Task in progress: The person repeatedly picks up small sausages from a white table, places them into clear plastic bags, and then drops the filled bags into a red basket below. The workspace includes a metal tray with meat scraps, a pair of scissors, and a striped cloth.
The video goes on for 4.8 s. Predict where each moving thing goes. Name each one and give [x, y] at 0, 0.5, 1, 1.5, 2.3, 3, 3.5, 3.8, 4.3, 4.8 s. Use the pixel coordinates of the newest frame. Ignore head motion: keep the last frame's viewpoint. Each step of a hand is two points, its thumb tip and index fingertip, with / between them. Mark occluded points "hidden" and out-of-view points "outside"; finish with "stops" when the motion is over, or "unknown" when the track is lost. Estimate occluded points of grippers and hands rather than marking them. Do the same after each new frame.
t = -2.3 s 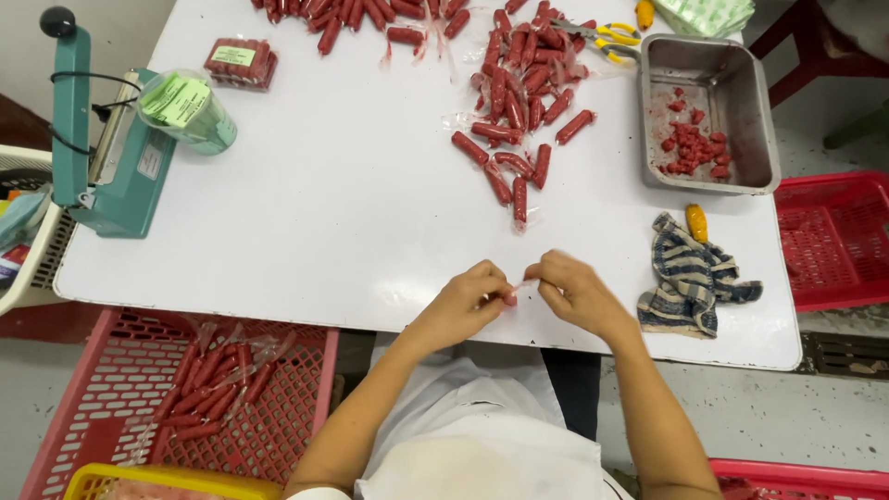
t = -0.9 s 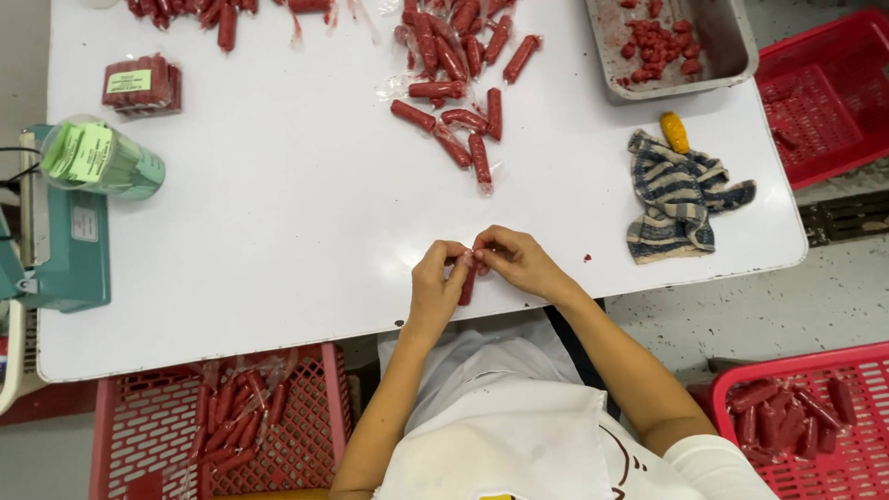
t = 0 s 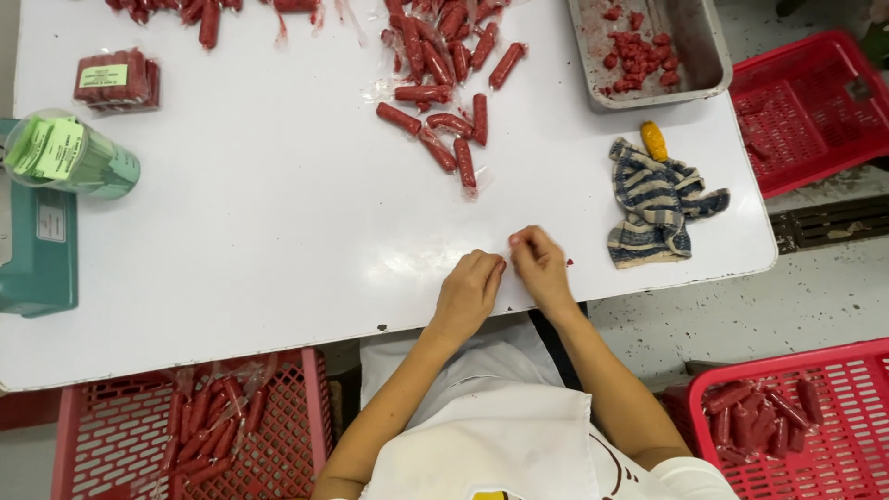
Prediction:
red sausage in clear wrap: [481, 119] [481, 119] [480, 101] [469, 195] [499, 296] [454, 239] [454, 289] [469, 280] [429, 265] [444, 257]
left hand: [500, 267]/[501, 267] [275, 350]/[270, 363] [474, 119]/[484, 117] [481, 178]/[480, 157] [516, 252]/[525, 270] [438, 270]/[432, 261] [464, 271]/[462, 264] [471, 263]/[468, 262] [424, 250]/[423, 258] [447, 246]/[450, 244]
right hand: [515, 239]/[512, 243] [572, 267]/[576, 264] [631, 284]/[639, 294] [686, 129]/[688, 109] [522, 208]/[506, 213] [457, 280]/[460, 284] [469, 261]/[466, 272] [477, 261]/[467, 246] [439, 249]/[426, 241] [459, 221]/[460, 226]

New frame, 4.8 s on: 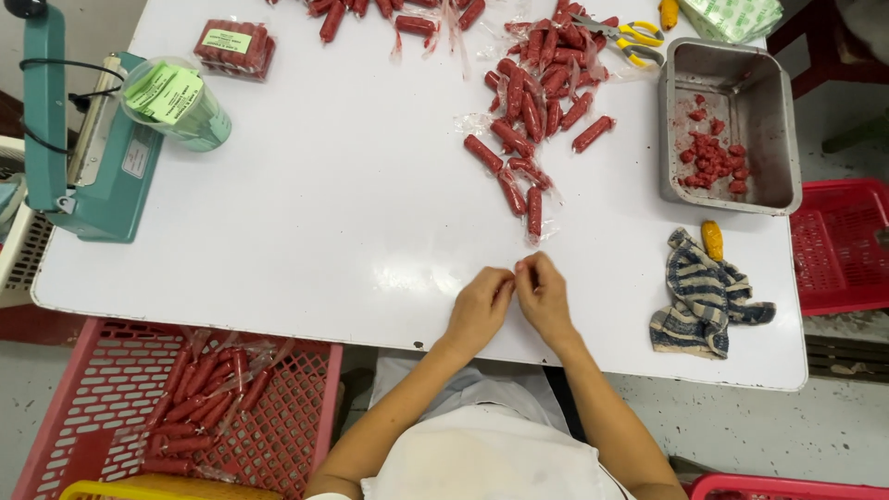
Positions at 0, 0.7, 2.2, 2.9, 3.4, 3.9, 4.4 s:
red sausage in clear wrap: [500, 292] [227, 449] [227, 449] [227, 449] [227, 449] hidden hidden
red sausage in clear wrap: [535, 212] [485, 266] [561, 262] [505, 327] [512, 308] [549, 269] hidden
left hand: [510, 283]/[512, 282] [450, 297]/[450, 257] [543, 292]/[542, 281] [500, 293]/[498, 293] [512, 286]/[516, 290] [557, 269]/[559, 268] [362, 293]/[365, 282]
right hand: [522, 262]/[521, 267] [512, 268]/[509, 266] [555, 300]/[552, 306] [507, 297]/[503, 289] [524, 287]/[520, 282] [562, 250]/[564, 257] [539, 173]/[554, 175]

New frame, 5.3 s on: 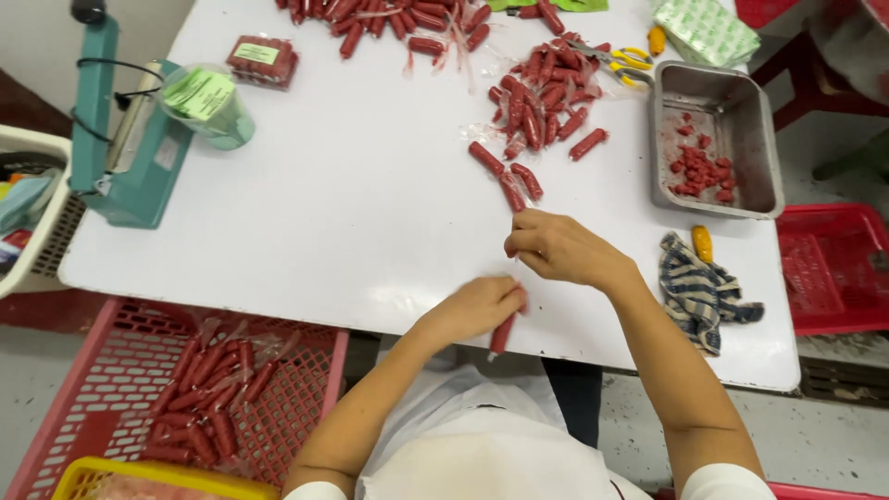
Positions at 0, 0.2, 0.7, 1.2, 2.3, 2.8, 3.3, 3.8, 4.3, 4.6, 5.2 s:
red sausage in clear wrap: [504, 328] [432, 262] [490, 284] [482, 298] [498, 271] [424, 299] hidden hidden hidden hidden hidden
red sausage in clear wrap: [513, 193] [513, 193] [513, 193] [513, 193] [513, 193] [513, 193] [509, 192] [519, 225] [502, 317] [484, 288] [493, 293]
left hand: [525, 296]/[515, 309] [461, 284]/[468, 282] [504, 278]/[503, 269] [488, 275]/[483, 277] [513, 261]/[501, 260] [432, 271]/[441, 285] [419, 262]/[420, 244] [527, 205]/[533, 213] [515, 283]/[524, 308] [486, 299]/[493, 289] [501, 282]/[498, 275]
right hand: [520, 253]/[519, 254] [510, 261]/[498, 263] [526, 278]/[512, 286] [494, 271]/[490, 258] [512, 247]/[508, 254] [444, 230]/[448, 233] [518, 186]/[524, 185] [550, 211]/[535, 201] [513, 224]/[520, 239] [513, 265]/[511, 272] [514, 270]/[500, 270]

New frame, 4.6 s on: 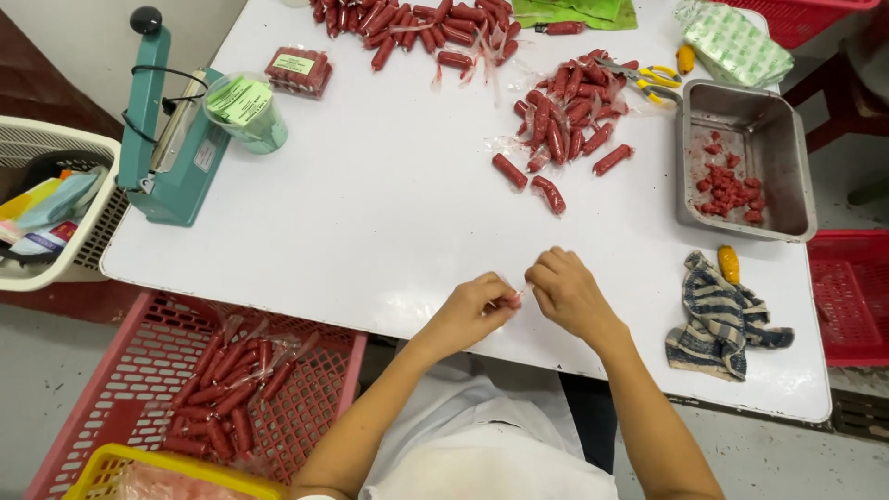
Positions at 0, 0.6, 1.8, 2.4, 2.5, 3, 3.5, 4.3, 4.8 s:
red sausage in clear wrap: [506, 299] [513, 304] [530, 293] [405, 299] hidden hidden hidden hidden hidden
curved red sausage in clear wrap: [550, 193] [550, 193] [550, 193] [534, 187] [540, 180] [559, 314] [503, 288] [534, 321] [519, 296]
left hand: [507, 309]/[514, 299] [522, 293]/[519, 286] [548, 297]/[536, 296] [422, 284]/[426, 282] [350, 302]/[343, 302] [579, 272]/[582, 291] [513, 322]/[518, 319] [539, 301]/[537, 299] [511, 287]/[510, 289]
right hand: [535, 276]/[533, 283] [536, 282]/[521, 281] [542, 275]/[539, 279] [529, 200]/[539, 190] [540, 187]/[546, 185] [596, 260]/[598, 263] [552, 287]/[556, 301] [553, 304]/[546, 287] [520, 288]/[512, 281]

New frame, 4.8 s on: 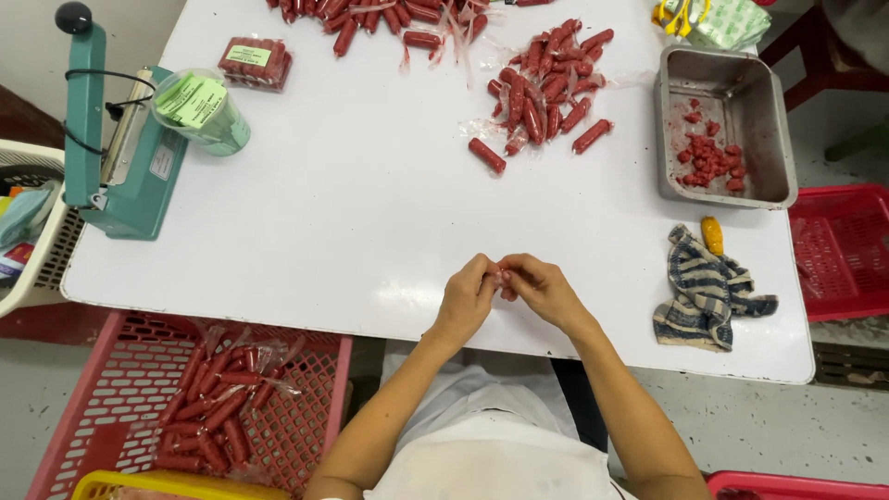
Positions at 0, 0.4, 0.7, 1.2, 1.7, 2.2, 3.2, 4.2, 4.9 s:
curved red sausage in clear wrap: [506, 285] [532, 305] [547, 288] [513, 264] hidden hidden hidden hidden hidden
red sausage in clear wrap: [592, 136] [592, 136] [592, 136] [592, 136] [590, 142] [549, 201] [525, 231] stops
red sausage in clear wrap: hidden hidden hidden hidden hidden hidden [485, 288] [518, 285] [507, 298]
left hand: [497, 276]/[496, 278] [534, 282]/[532, 285] [540, 283]/[540, 288] [519, 257]/[522, 264] [289, 320]/[284, 304] [537, 199]/[532, 176] [510, 289]/[511, 286] [515, 286]/[510, 284] [500, 290]/[499, 293]
right hand: [506, 276]/[497, 269] [544, 283]/[534, 277] [543, 269]/[543, 267] [536, 216]/[539, 221] [621, 100]/[624, 91] [574, 191]/[570, 189] [547, 261]/[537, 259] [522, 283]/[513, 286] [515, 291]/[505, 284]

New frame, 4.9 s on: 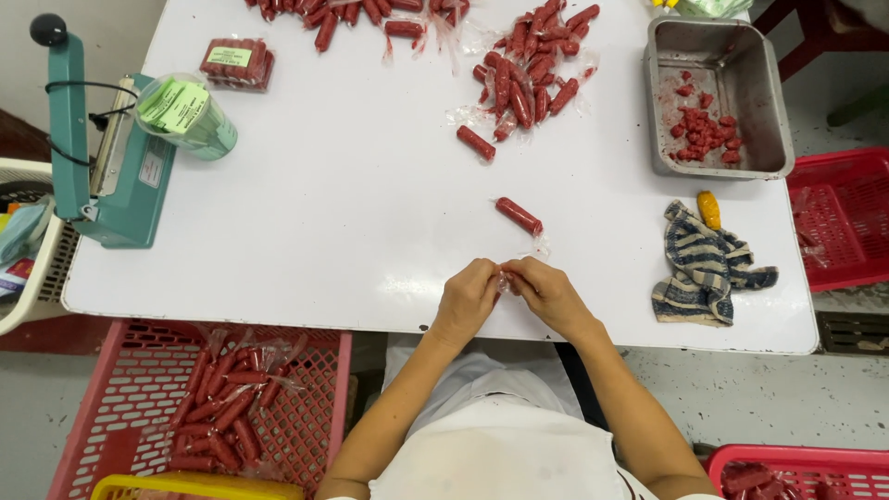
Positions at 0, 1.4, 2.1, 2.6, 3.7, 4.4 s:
red sausage in clear wrap: [518, 215] [488, 283] [540, 334] [522, 301] [508, 275] [472, 268]
left hand: [497, 276]/[496, 279] [499, 284]/[504, 275] [521, 313]/[518, 307] [527, 278]/[525, 270] [504, 268]/[506, 274] [482, 263]/[486, 263]
right hand: [512, 277]/[502, 270] [507, 278]/[501, 275] [546, 290]/[533, 287] [548, 281]/[532, 283] [518, 267]/[507, 263] [499, 207]/[503, 221]

